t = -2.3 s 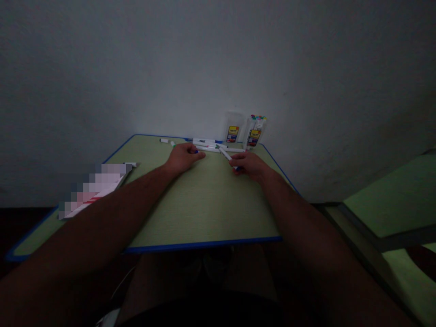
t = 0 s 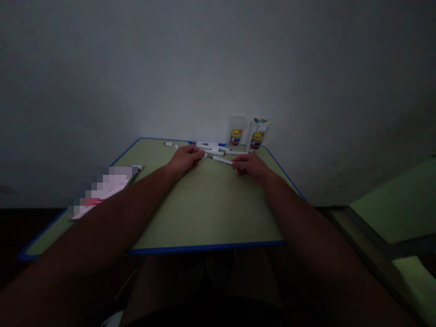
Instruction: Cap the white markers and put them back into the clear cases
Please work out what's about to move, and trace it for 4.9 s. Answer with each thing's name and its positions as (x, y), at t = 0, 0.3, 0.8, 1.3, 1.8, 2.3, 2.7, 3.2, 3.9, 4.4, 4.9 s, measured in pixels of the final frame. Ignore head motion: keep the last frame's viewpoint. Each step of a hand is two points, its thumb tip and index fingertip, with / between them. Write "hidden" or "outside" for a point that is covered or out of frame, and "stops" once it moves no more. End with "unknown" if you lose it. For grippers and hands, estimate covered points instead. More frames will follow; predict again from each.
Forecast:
left hand: (205, 154)/(201, 156) (207, 155)/(203, 156) (207, 155)/(204, 157) (208, 155)/(205, 158) (209, 156)/(205, 159) (209, 158)/(206, 160) (210, 157)/(206, 160) (216, 158)/(209, 159) (212, 161)/(212, 161) (205, 159)/(206, 158) (204, 159)/(205, 158)
right hand: (231, 166)/(233, 164) (231, 166)/(232, 165) (230, 167)/(232, 165) (229, 168)/(230, 165) (230, 168)/(231, 166) (231, 168)/(231, 166) (231, 167)/(232, 165) (232, 167)/(231, 163) (231, 165)/(230, 163) (230, 165)/(231, 157) (229, 163)/(229, 156)

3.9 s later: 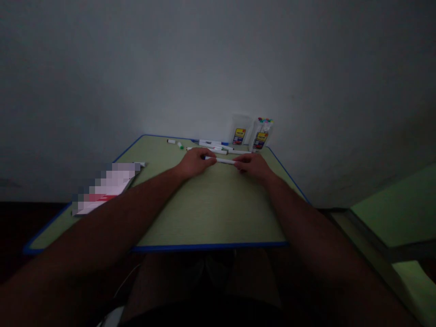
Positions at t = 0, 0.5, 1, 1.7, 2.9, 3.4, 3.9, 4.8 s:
left hand: (215, 160)/(215, 160) (208, 157)/(209, 156) (207, 158)/(208, 156) (207, 157)/(209, 154) (209, 156)/(208, 155) (210, 157)/(208, 155) (209, 159)/(209, 152) (208, 158)/(208, 151)
right hand: (234, 165)/(233, 162) (233, 165)/(234, 156) (232, 163)/(232, 155) (236, 158)/(239, 156) (238, 158)/(241, 159) (239, 157)/(242, 158) (240, 158)/(241, 154) (240, 161)/(241, 155)

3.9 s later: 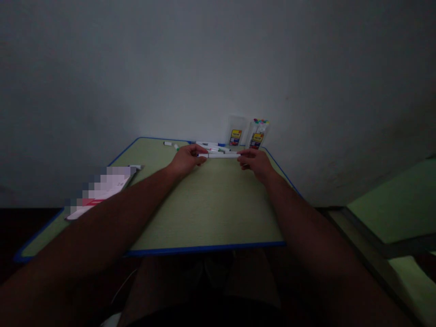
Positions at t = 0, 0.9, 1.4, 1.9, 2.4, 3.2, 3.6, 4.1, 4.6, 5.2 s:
left hand: (206, 160)/(206, 154) (205, 159)/(205, 153) (205, 160)/(205, 153) (206, 156)/(205, 153) (205, 159)/(205, 162) (204, 165)/(206, 163) (204, 164)/(205, 162) (205, 160)/(208, 158) stops
right hand: (237, 158)/(238, 155) (236, 162)/(238, 156) (236, 162)/(237, 156) (235, 159)/(238, 156) (235, 161)/(236, 160) (236, 166)/(235, 163) (236, 165)/(236, 162) (237, 160)/(237, 160) stops

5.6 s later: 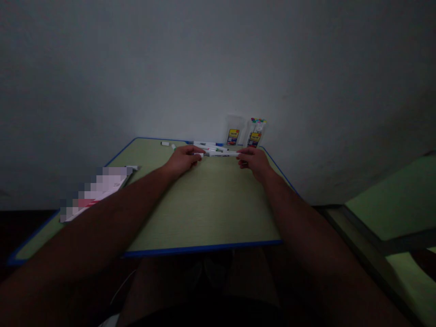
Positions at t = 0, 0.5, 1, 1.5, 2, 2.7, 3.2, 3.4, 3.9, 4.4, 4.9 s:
right hand: (237, 156)/(237, 154) (237, 157)/(237, 154) (237, 156)/(237, 153) (244, 149)/(246, 150) (245, 149)/(246, 150) (245, 149)/(245, 149) (243, 150)/(244, 150) stops

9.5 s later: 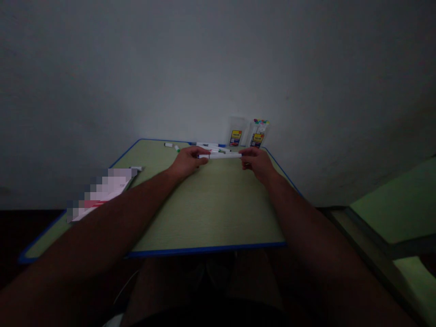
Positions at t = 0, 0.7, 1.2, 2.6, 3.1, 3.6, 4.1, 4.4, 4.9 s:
right hand: (240, 159)/(240, 153) (238, 160)/(238, 155) (239, 158)/(239, 153) (233, 158)/(235, 153) (230, 160)/(232, 154) (235, 163)/(235, 162) (238, 165)/(235, 164) (240, 163)/(238, 159) (240, 156)/(239, 155)

